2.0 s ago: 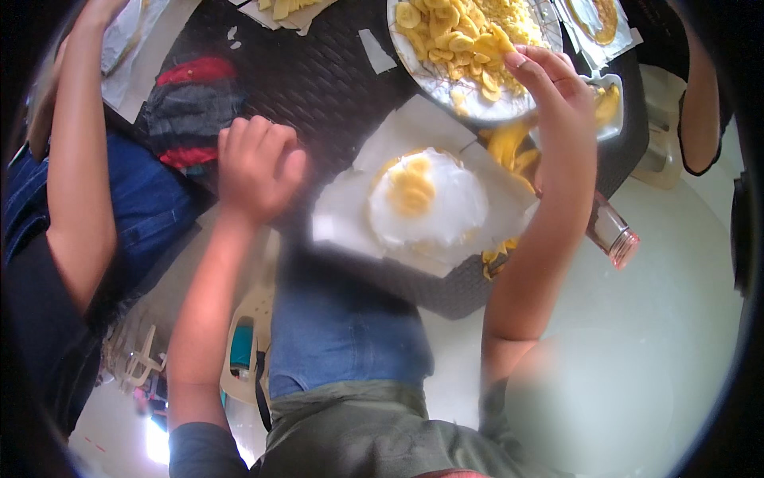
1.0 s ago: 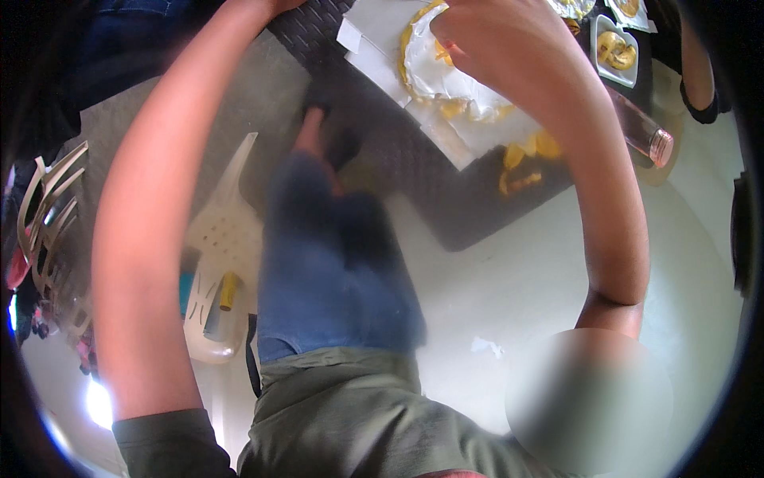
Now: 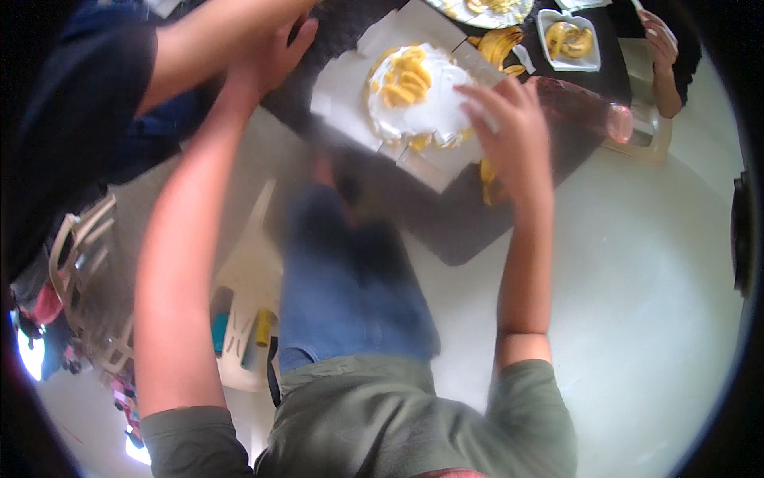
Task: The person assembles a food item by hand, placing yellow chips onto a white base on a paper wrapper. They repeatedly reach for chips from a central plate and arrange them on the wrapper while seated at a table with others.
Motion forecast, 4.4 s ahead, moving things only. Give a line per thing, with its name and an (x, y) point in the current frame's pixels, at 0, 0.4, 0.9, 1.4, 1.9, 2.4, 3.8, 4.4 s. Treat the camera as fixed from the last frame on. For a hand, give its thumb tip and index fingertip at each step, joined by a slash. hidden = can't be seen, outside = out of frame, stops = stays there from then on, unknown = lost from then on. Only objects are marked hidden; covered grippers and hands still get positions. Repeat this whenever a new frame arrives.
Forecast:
small round banana chip slice: hidden hidden hidden hidden (482, 19) (477, 4) (390, 56) (409, 57)
left hand: (312, 26)/(303, 20) (301, 45)/(287, 32) (281, 56)/(275, 51) (295, 52)/(287, 40) (296, 47)/(286, 38) (309, 32)/(299, 27) stops
right hand: (466, 109)/(461, 93) (469, 79)/(476, 66) (473, 22)/(489, 20) (468, 14)/(474, 16) (470, 12)/(479, 15) (473, 7)/(482, 11) (402, 79)/(397, 75) (425, 64)/(415, 50)

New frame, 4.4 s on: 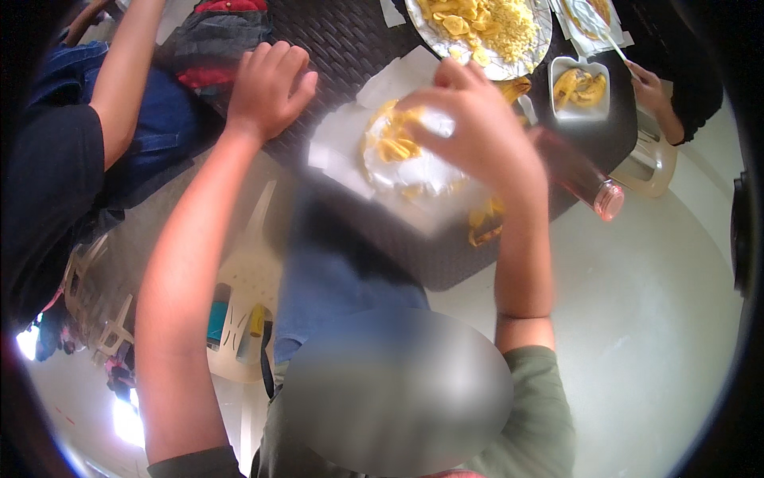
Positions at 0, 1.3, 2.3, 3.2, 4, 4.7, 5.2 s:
small round banana chip slice: (406, 115) (383, 81) (414, 109) stops
left hand: (312, 74)/(300, 66) (310, 78)/(298, 69) (318, 78)/(317, 45) (314, 77)/(307, 58) (310, 77)/(299, 62) (312, 74)/(297, 66) (303, 79)/(291, 77)
right hand: (421, 124)/(413, 108) (390, 84)/(397, 72) (409, 149)/(411, 137) (412, 151)/(400, 134) (482, 62)/(498, 60) (489, 29)/(501, 18) (501, 6)/(499, 6)

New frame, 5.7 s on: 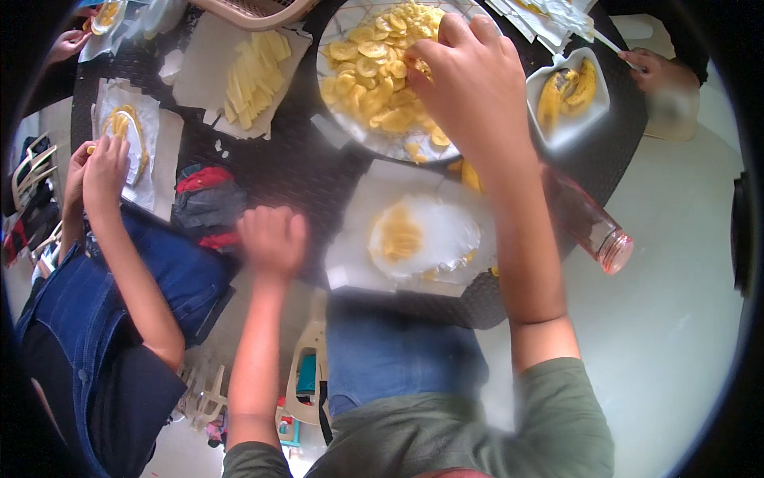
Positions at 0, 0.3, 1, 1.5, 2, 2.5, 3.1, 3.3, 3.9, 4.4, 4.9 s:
long yellow banana chip slice: hidden hidden hidden hidden hidden (396, 106) (414, 105) (451, 131) (451, 42) (385, 238) (385, 222)
left hand: (299, 214)/(287, 218) (300, 216)/(288, 219) (302, 216)/(292, 218) (302, 215)/(293, 216) (303, 215)/(293, 216) (304, 216)/(293, 216) (303, 213)/(290, 211) (290, 204)/(275, 204) (299, 198)/(280, 197) (298, 198)/(279, 195) (300, 193)/(279, 185)
right hand: (415, 70)/(419, 56) (420, 65)/(426, 57) (429, 72)/(433, 64) (419, 85)/(412, 64) (411, 102)/(401, 85) (413, 106)/(417, 98) (439, 117)/(442, 99) (437, 121)/(441, 104) (456, 40)/(464, 28) (395, 241)/(395, 223) (424, 225)/(399, 228)

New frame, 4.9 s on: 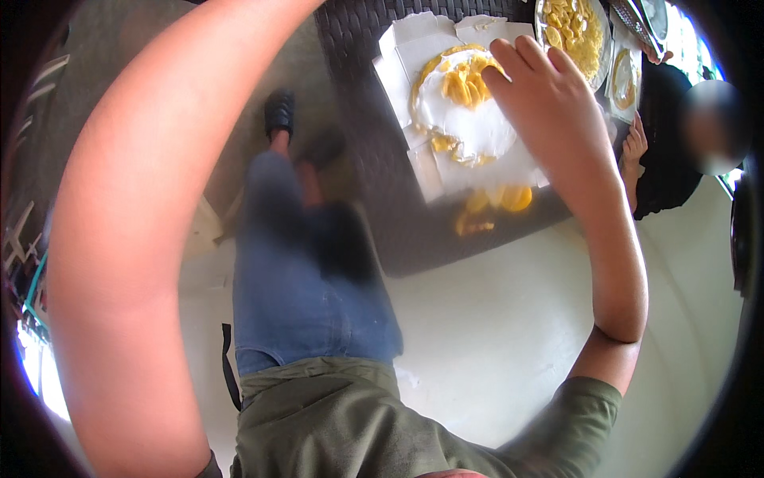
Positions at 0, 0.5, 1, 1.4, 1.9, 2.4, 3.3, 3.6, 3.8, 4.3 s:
long yellow banana chip slice: (483, 63) (450, 82) (447, 80) (445, 74) (460, 96) (445, 88) (444, 86) (449, 88) (454, 88) (457, 91)
right hand: (513, 96)/(500, 77) (474, 77)/(472, 68) (465, 75)/(467, 67) (461, 70)/(460, 57) (463, 103)/(468, 101) (453, 106)/(460, 106) (448, 104)/(456, 104) (455, 108)/(462, 114) (456, 111)/(463, 117) (458, 116)/(467, 120)

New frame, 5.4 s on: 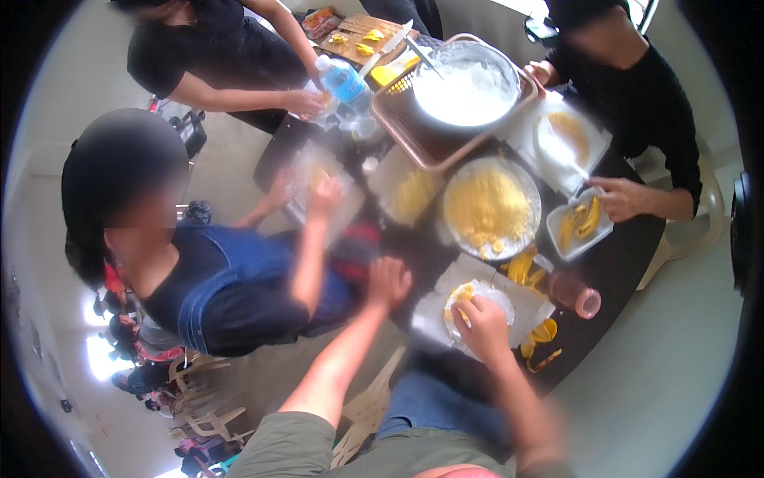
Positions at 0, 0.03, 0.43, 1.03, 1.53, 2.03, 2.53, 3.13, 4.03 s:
long yellow banana chip slice: (462, 315) (463, 312) (444, 188) (538, 211) (509, 256) hidden hidden hidden hidden
left hand: (408, 273)/(399, 268) (409, 274)/(400, 268) (412, 281)/(405, 274) (407, 277)/(400, 272) (412, 281)/(404, 276) (420, 288)/(417, 285) (433, 290)/(430, 287) (452, 258)/(447, 257) (423, 305)/(420, 298)
right hand: (457, 312)/(460, 309) (456, 308)/(460, 305) (432, 172)/(435, 166) (523, 200)/(529, 200) (506, 245)/(511, 245) (418, 63)/(422, 61) (376, 47)/(377, 45) stops

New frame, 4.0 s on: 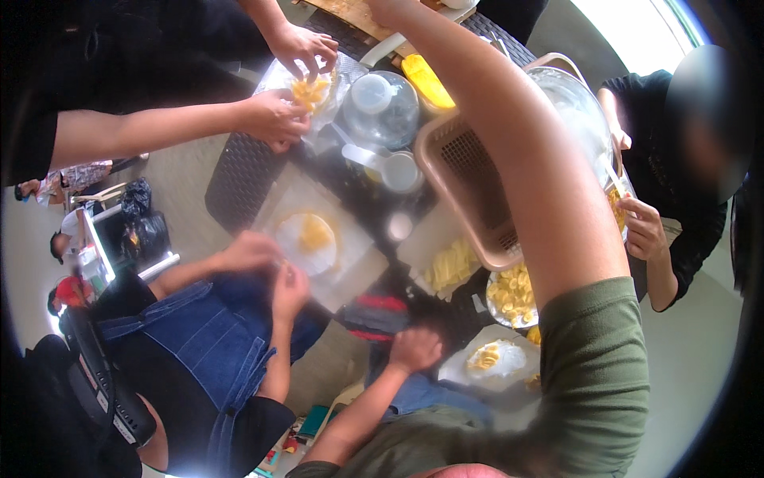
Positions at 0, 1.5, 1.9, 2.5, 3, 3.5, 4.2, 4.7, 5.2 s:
yellow mango slice: hidden hidden hidden (511, 376) (484, 362) (475, 363) stops
left hand: (437, 345)/(433, 339) (439, 341)/(435, 335) (438, 331)/(433, 323) (429, 320)/(423, 315) stops
right hand: (381, 8)/(380, 2) outside (529, 14)/(520, 25) (515, 384)/(513, 375) (489, 370)/(490, 360) (482, 371)/(485, 362) (490, 360)/(495, 354) (498, 359)/(500, 353) (487, 364)/(490, 360)

